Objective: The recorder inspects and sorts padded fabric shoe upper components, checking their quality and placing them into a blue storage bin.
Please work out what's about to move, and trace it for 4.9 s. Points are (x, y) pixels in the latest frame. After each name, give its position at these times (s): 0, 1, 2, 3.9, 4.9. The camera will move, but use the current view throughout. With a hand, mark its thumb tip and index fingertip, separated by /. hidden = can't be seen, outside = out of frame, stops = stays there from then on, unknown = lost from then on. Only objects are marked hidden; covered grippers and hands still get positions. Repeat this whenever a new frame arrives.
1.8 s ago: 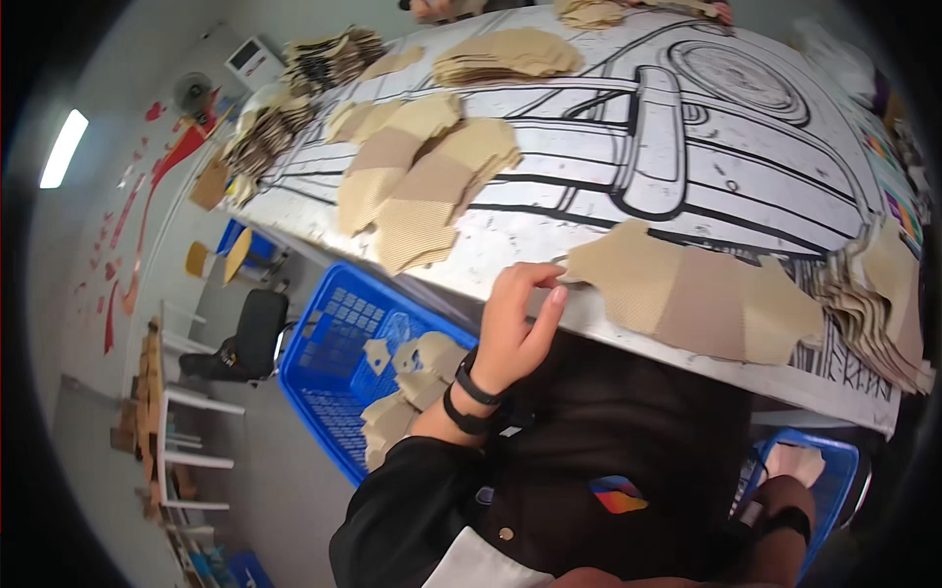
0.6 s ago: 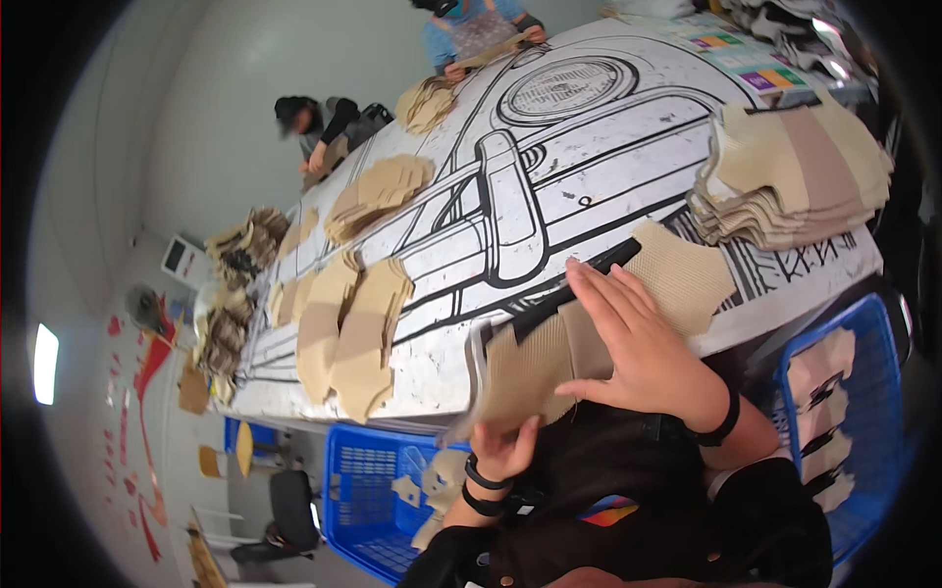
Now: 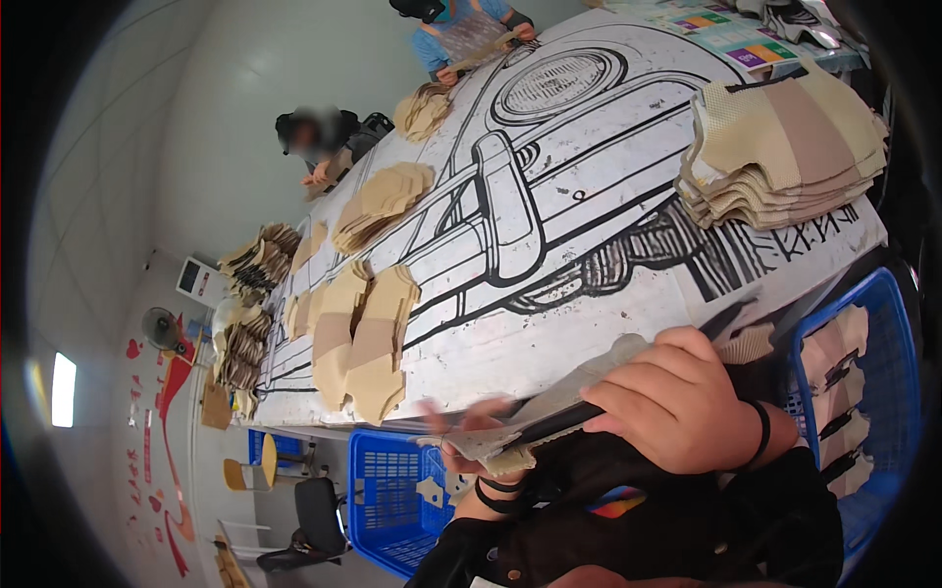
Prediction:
beige mesh shoe upper with black trim: (596, 394) (574, 378) (605, 363) (578, 353) (613, 358)
left hand: (492, 463)/(426, 425) (520, 400)/(522, 408) (552, 452)/(574, 450) (466, 405)/(439, 398) (588, 378)/(593, 310)
right hand: (595, 423)/(600, 389) (599, 385)/(608, 359) (611, 364)/(620, 340) (644, 359)/(683, 258) (677, 349)/(685, 308)

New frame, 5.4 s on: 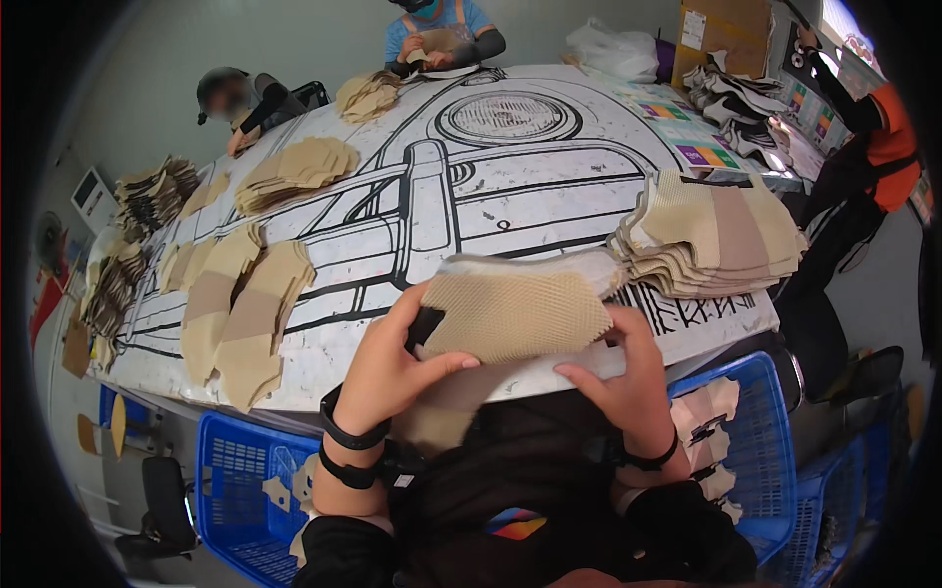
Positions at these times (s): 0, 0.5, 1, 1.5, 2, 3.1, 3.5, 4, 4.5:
beige mesh shoe upper with black trim: (500, 326) (510, 357) (520, 372) (531, 375) (568, 381) (533, 403) (507, 336) (567, 331) (710, 296)
left hand: (480, 361)/(454, 279) (509, 387)/(479, 311) (517, 390)/(491, 325) (540, 400)/(503, 337) (543, 415)/(527, 378) (483, 411)/(476, 384) (473, 408)/(429, 312) (444, 383)/(419, 308) (363, 330)/(373, 300)
right hand: (556, 367)/(595, 314) (568, 363)/(592, 361) (563, 378)/(563, 365) (565, 362)/(583, 352) (599, 368)/(645, 286) (565, 425)/(545, 367) (534, 374)/(518, 350) (577, 361)/(573, 316) (736, 328)/(743, 286)

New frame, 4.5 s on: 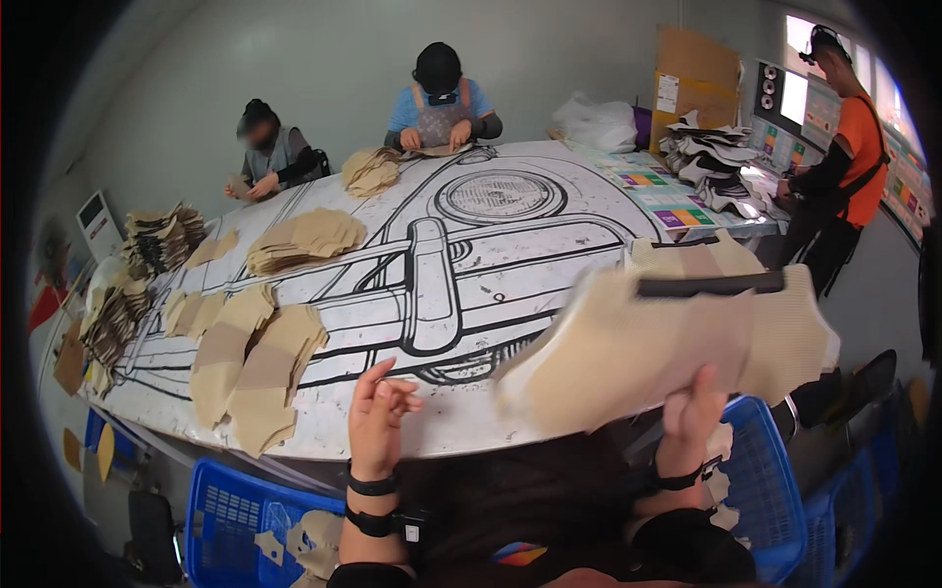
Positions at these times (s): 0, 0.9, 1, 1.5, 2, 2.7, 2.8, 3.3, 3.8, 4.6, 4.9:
beige mesh shoe upper with black trim: (680, 341) (706, 270) (705, 271) (693, 269) (691, 265) stops
left hand: (379, 385)/(388, 360) (421, 407)/(412, 405) (418, 405)/(409, 403) (410, 399)/(408, 399) (446, 396)/(453, 401) (637, 241)/(639, 225) (631, 287)/(636, 238) (628, 275)/(601, 232) (640, 266)/(610, 241) (632, 268)/(603, 241) (629, 268)/(610, 244)
right hand: (705, 364)/(710, 329) (715, 286)/(723, 284) (717, 283)/(751, 277) (689, 256)/(694, 235) stops

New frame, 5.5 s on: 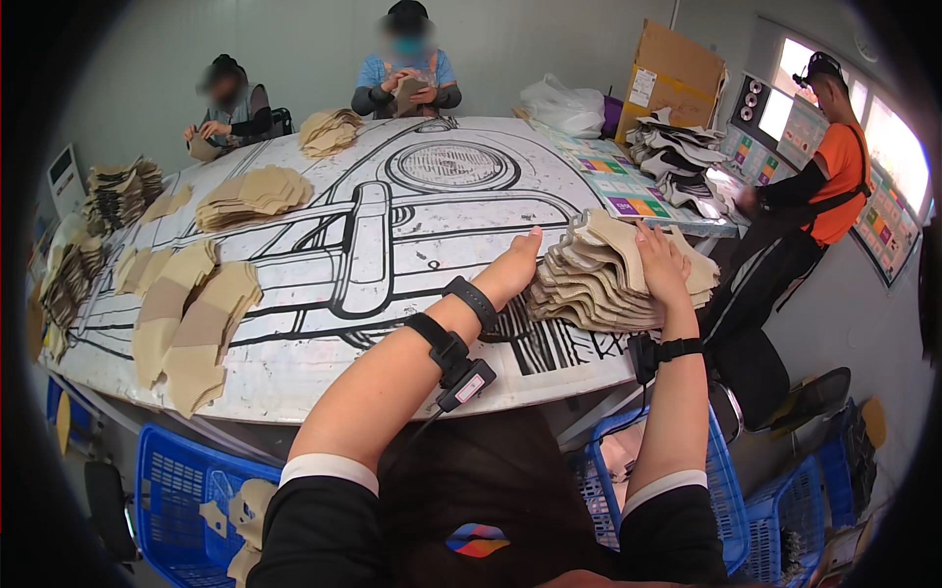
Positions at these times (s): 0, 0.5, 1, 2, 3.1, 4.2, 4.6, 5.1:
beige mesh shoe upper with black trim: (645, 245) (645, 245) (645, 245) (645, 245) (663, 272) hidden hidden hidden
stack of beige shoe uppers: (621, 275) (621, 275) (621, 275) (620, 275) (666, 273) (700, 303) (750, 402) (751, 398)
left hand: (538, 227)/(538, 238) (528, 231)/(537, 247) (528, 239)/(539, 248) (529, 248)/(546, 260) (559, 232)/(594, 244) (618, 240)/(653, 238) (667, 286)/(685, 274) (667, 333)/(679, 286)

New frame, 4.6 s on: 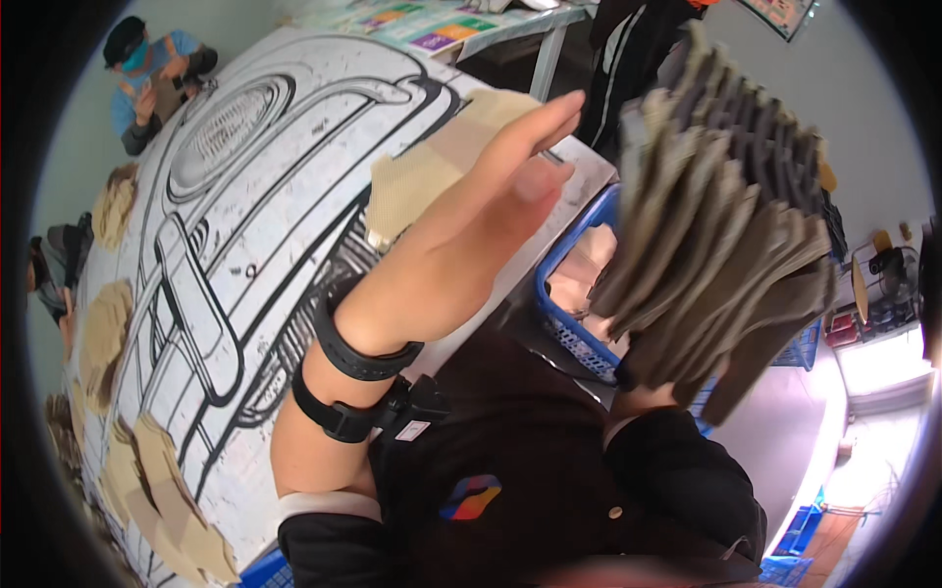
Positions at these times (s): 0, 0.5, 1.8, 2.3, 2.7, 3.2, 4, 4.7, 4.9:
stack of beige shoe uppers: (714, 228) (710, 216) (340, 377) (340, 386) (353, 369) (328, 353) (553, 328) (671, 335) (660, 332)
left hand: (539, 172)/(560, 110) (575, 228)/(556, 127) (281, 441)/(262, 340) (290, 426)/(281, 331) (295, 434)/(268, 352) (293, 348)/(281, 331) (467, 354)/(446, 291) (658, 350)/(640, 303) (651, 337)/(633, 295)
right hand: (706, 184)/(644, 145) (736, 223)/(677, 181) (310, 335)/(339, 286) (576, 383)/(558, 394) (461, 447)/(420, 427) (476, 397)/(443, 325) (655, 425)/(559, 285) (687, 314)/(667, 310) (669, 323)/(652, 319)

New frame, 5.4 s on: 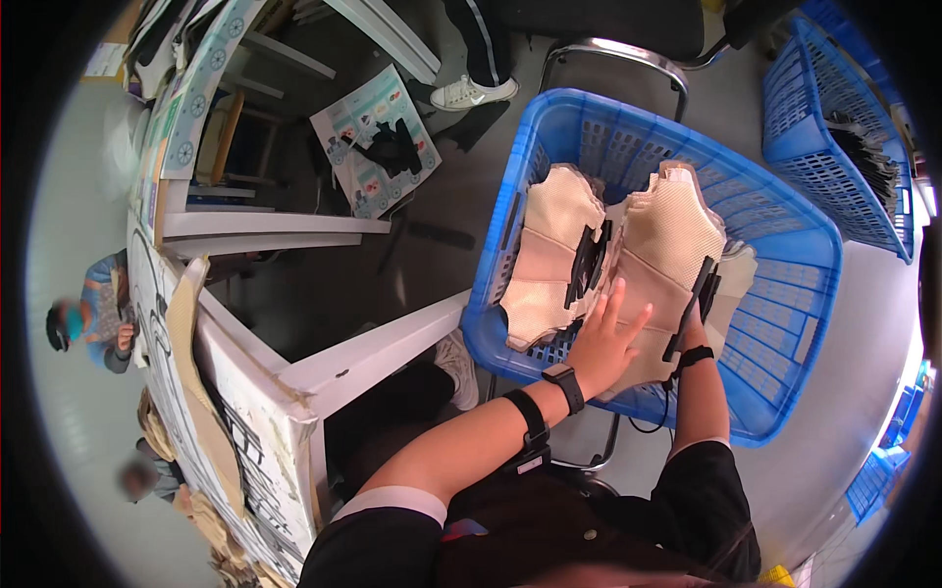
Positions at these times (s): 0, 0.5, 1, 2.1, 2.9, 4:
stack of beige shoe uppers: (662, 272) (626, 270) (626, 280) (612, 273) (615, 276) (626, 258)
left hand: (632, 348)/(653, 305) (616, 363)/(628, 319) (594, 371)/(598, 341) (500, 392)/(496, 353) (494, 395)/(494, 355) outside/(428, 580)
right hand: (678, 280)/(658, 279) (656, 271)/(636, 272) (670, 271)/(641, 268) (657, 244)/(630, 248) (657, 267)/(626, 268) (640, 289)/(638, 269)

